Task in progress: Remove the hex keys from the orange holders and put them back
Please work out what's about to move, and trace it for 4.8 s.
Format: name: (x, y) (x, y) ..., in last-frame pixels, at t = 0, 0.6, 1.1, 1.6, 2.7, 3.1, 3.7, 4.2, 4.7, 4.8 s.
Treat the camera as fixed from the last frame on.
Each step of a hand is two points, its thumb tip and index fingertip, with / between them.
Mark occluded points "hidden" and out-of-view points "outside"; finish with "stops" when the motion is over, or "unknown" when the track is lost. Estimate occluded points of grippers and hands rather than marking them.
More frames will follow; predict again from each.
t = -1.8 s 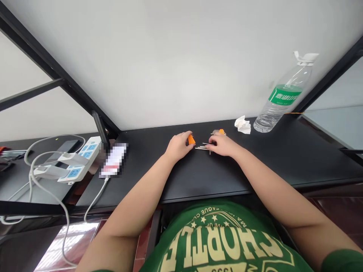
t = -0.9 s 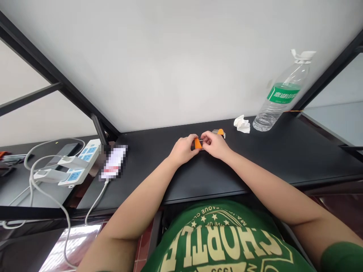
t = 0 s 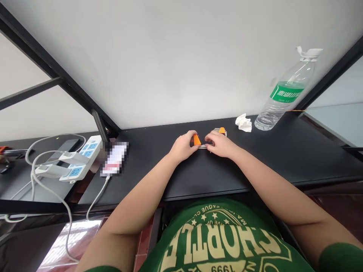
large silver hex key: (202, 148) (202, 148) (202, 148) (202, 148) (202, 148) (204, 146) (205, 146) (205, 140) (204, 138) (204, 137)
small silver hex key: hidden (203, 137) (209, 143) hidden hidden hidden hidden hidden hidden hidden
right hand: (207, 145)/(206, 144) (206, 143)/(205, 139) (215, 144)/(213, 142) (210, 149)/(211, 146) (213, 145)/(213, 146) (212, 144)/(211, 142) (213, 146)/(212, 146) (212, 141)/(210, 142) (213, 137)/(208, 139) (213, 136)/(208, 138)

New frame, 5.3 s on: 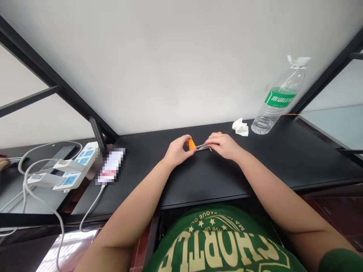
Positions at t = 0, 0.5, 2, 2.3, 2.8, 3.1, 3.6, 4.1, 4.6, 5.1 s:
orange hex key holder: (192, 144) (193, 145) (196, 150) (195, 147) (192, 145) (192, 147) (198, 149) (191, 144) (192, 146) (194, 148)
large silver hex key: (200, 147) (197, 150) (200, 154) (199, 150) (196, 149) (197, 151) (202, 154) (195, 148) (196, 150) (198, 152)
medium silver hex key: hidden hidden hidden hidden (207, 152) (200, 144) (202, 149) hidden hidden hidden
left hand: (195, 150)/(192, 140) (194, 151)/(194, 140) (196, 153)/(197, 143) (197, 152)/(196, 142) (193, 151)/(193, 140) (194, 152)/(193, 141) (199, 154)/(199, 144) (193, 149)/(192, 139) (194, 151)/(193, 141) (195, 153)/(196, 143)
right hand: (209, 144)/(205, 147) (206, 150)/(206, 151) (205, 150)/(201, 151) (209, 147)/(206, 148) (213, 153)/(212, 152) (207, 145)/(204, 147) (205, 149)/(202, 151) (213, 146)/(211, 147) (213, 153)/(213, 152) (207, 146)/(203, 149)

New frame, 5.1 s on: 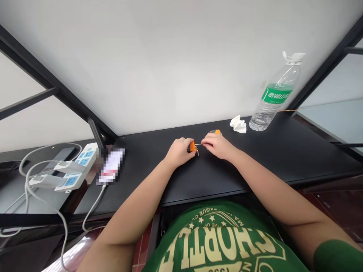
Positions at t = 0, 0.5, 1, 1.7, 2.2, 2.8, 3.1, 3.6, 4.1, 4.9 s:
right hand: (205, 144)/(202, 147) (204, 143)/(201, 143) (210, 143)/(208, 144) (212, 146)/(212, 149) (206, 145)/(203, 147) (204, 145)/(200, 148) (206, 142)/(201, 146) (200, 144)/(199, 146) (207, 141)/(207, 142) (211, 142)/(210, 146)

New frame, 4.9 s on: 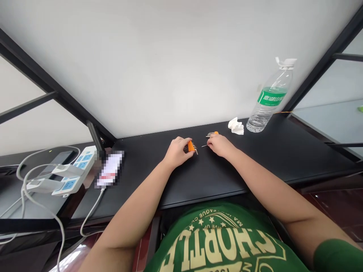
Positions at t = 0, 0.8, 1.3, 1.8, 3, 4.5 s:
orange hex key holder: (191, 147) (191, 147) (192, 147) (194, 149) (193, 148) (196, 152)
large silver hex key: (195, 150) (195, 151) (195, 151) (197, 153) (196, 152) (199, 156)
left hand: (192, 151)/(192, 140) (193, 152)/(193, 141) (192, 152)/(193, 141) (194, 154)/(196, 142) (193, 153)/(195, 142) (196, 156)/(200, 145)
right hand: (209, 144)/(209, 148) (213, 148)/(213, 150) (207, 146)/(205, 147) (205, 146)/(200, 148) (212, 152)/(212, 151) (203, 146)/(200, 149)

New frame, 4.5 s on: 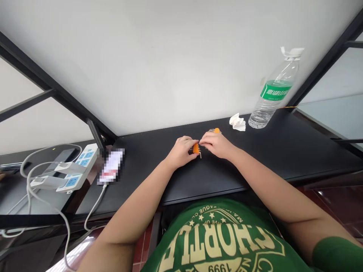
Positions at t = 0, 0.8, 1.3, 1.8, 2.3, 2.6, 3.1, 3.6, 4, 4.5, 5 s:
orange hex key holder: (196, 149) (183, 140) (179, 135) stops
orange hex key holder: (217, 130) (216, 131) (197, 144) (190, 143) (195, 143) (189, 142) (190, 143) (196, 145) (190, 143) (197, 146) (191, 142)
large silver hex key: (200, 153) (187, 143) hidden hidden hidden hidden hidden hidden hidden hidden hidden
long silver hex key: hidden hidden hidden hidden (199, 144) (206, 137) (201, 146) (201, 148) stops
thin silver hex key: hidden hidden hidden hidden hidden hidden hidden hidden hidden (200, 143) (208, 142)
left hand: (196, 153)/(200, 142) (185, 143)/(184, 133) (199, 152)/(196, 141) (190, 149)/(190, 139) (198, 149)/(195, 140) (191, 147)/(190, 138) (192, 148)/(191, 138) (197, 150)/(196, 141) (192, 148)/(191, 138) (197, 152)/(196, 141) (193, 148)/(192, 137)
right hand: (203, 143)/(200, 146) (219, 135)/(220, 133) (204, 145)/(204, 147) (209, 145)/(209, 145) (202, 146)/(199, 144) (213, 137)/(211, 135) (211, 147)/(208, 148) (204, 147)/(201, 144) (207, 147)/(210, 145) (202, 146)/(202, 143) (212, 143)/(212, 143)

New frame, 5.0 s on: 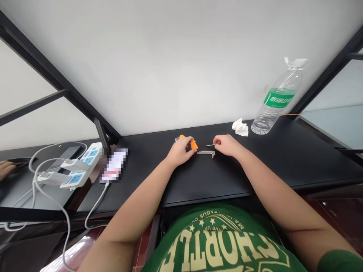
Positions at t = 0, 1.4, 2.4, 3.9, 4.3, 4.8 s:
orange hex key holder: (193, 145) (199, 146) (194, 144) (195, 146) (196, 146) (202, 148)
thin silver hex key: hidden (202, 143) (208, 150) hidden hidden hidden
left hand: (195, 150)/(195, 140) (200, 152)/(200, 142) (196, 150)/(195, 140) (195, 152)/(195, 141) (198, 152)/(197, 141) (202, 154)/(203, 143)
right hand: (214, 146)/(214, 146) (206, 147)/(206, 144) (209, 154)/(211, 152) (216, 146)/(213, 145) (212, 146)/(210, 147) (205, 145)/(203, 147)

